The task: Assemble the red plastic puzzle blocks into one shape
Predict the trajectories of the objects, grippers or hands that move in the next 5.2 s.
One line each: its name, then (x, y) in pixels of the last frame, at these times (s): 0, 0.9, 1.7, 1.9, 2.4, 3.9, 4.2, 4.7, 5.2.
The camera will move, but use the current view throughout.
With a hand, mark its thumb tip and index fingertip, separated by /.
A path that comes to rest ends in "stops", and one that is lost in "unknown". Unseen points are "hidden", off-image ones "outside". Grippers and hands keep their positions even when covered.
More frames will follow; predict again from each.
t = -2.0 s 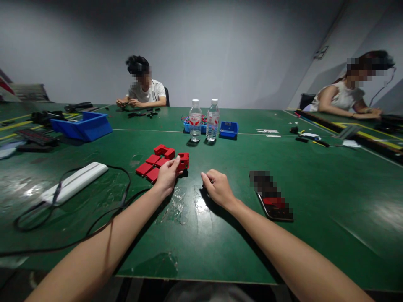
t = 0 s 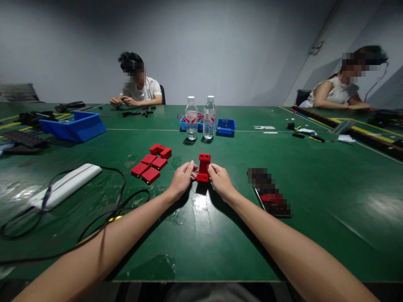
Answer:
left hand: (195, 162)/(199, 170) (202, 168)/(200, 169) stops

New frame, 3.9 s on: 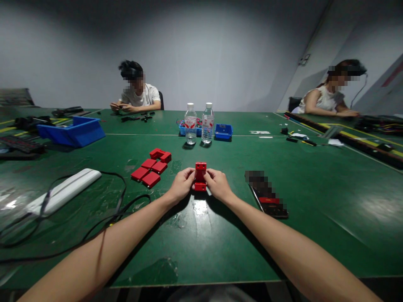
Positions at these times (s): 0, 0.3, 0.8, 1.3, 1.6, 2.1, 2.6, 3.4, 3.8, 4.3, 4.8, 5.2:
red U-shaped puzzle block: (200, 177) (199, 176) (199, 177) (199, 177) (199, 177) (198, 177) (198, 178) (198, 177) (194, 175) stops
flat red square puzzle block: (159, 167) (159, 167) (159, 167) (159, 167) (159, 167) (157, 167) (155, 167) (197, 176) (203, 173) (208, 173) stops
left hand: (200, 171)/(201, 174) (200, 171)/(201, 174) (200, 171)/(201, 174) (199, 171)/(201, 174) (196, 171)/(200, 175) (175, 167)/(166, 163) (175, 173)/(167, 168) (195, 177)/(195, 173) (195, 173)/(194, 173) (196, 174)/(193, 171) stops
right hand: (203, 172)/(198, 177) (203, 172)/(198, 176) (203, 173)/(198, 175) (203, 173)/(198, 175) (202, 175)/(197, 174) (200, 176)/(198, 177) (200, 176)/(197, 177) (202, 177)/(198, 175) (203, 176)/(199, 172) (202, 178)/(206, 165) (212, 161)/(206, 167) (213, 160)/(207, 169)

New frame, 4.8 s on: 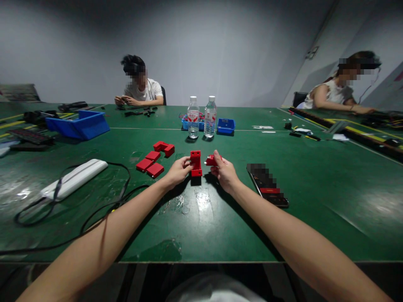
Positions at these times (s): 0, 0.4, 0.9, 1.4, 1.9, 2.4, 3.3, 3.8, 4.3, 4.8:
flat red square puzzle block: (212, 161) (212, 162) (209, 161) (211, 157) (210, 156) (211, 158) (213, 161) (211, 161) (208, 162) (203, 166)
right hand: (214, 151)/(209, 158) (216, 150)/(209, 160) (212, 154)/(210, 161) (205, 163)/(213, 152) (212, 153)/(211, 158) (217, 150)/(206, 161) (218, 150)/(210, 160) (203, 165)/(215, 152) (212, 166)/(207, 161) (207, 171)/(201, 164)

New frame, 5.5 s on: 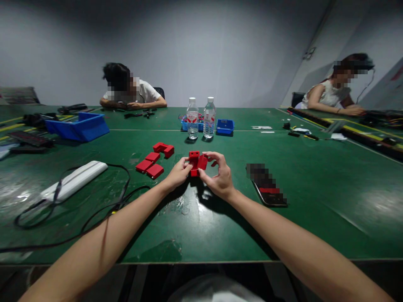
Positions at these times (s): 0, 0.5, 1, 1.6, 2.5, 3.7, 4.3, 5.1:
right hand: (202, 170)/(206, 155) (201, 172)/(201, 156) (202, 172)/(200, 157) (200, 170)/(198, 153) (200, 171)/(197, 151) (202, 172)/(197, 155) stops

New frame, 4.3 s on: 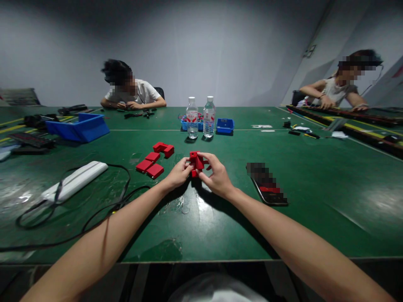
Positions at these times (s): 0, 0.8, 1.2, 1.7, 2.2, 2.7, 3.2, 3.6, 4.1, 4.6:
left hand: (197, 165)/(195, 161) (196, 166)/(196, 161) (196, 166)/(196, 161) (198, 164)/(198, 159) (196, 160)/(201, 157) (199, 163)/(200, 158) (200, 164)/(200, 159) (199, 163)/(198, 160) (182, 154)/(181, 159) (187, 168)/(178, 165)

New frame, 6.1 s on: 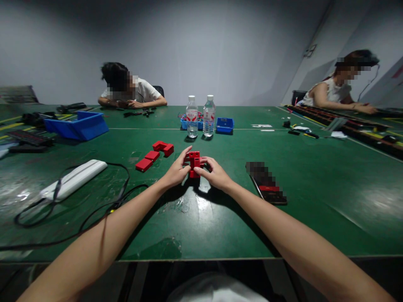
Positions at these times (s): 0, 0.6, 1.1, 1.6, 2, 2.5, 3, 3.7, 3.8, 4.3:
flat red square puzzle block: hidden hidden (203, 163) (207, 163) (209, 157) stops
left hand: (190, 168)/(193, 147) (194, 182)/(196, 149) (197, 178)/(194, 150) stops
right hand: (196, 169)/(197, 164) (193, 172)/(194, 163) (201, 165)/(203, 167) (205, 167)/(207, 158) (213, 151)/(210, 156) (212, 153)/(210, 159) (220, 153)/(213, 155) (215, 149)/(208, 158) (215, 149)/(209, 157) (210, 154)/(212, 153)

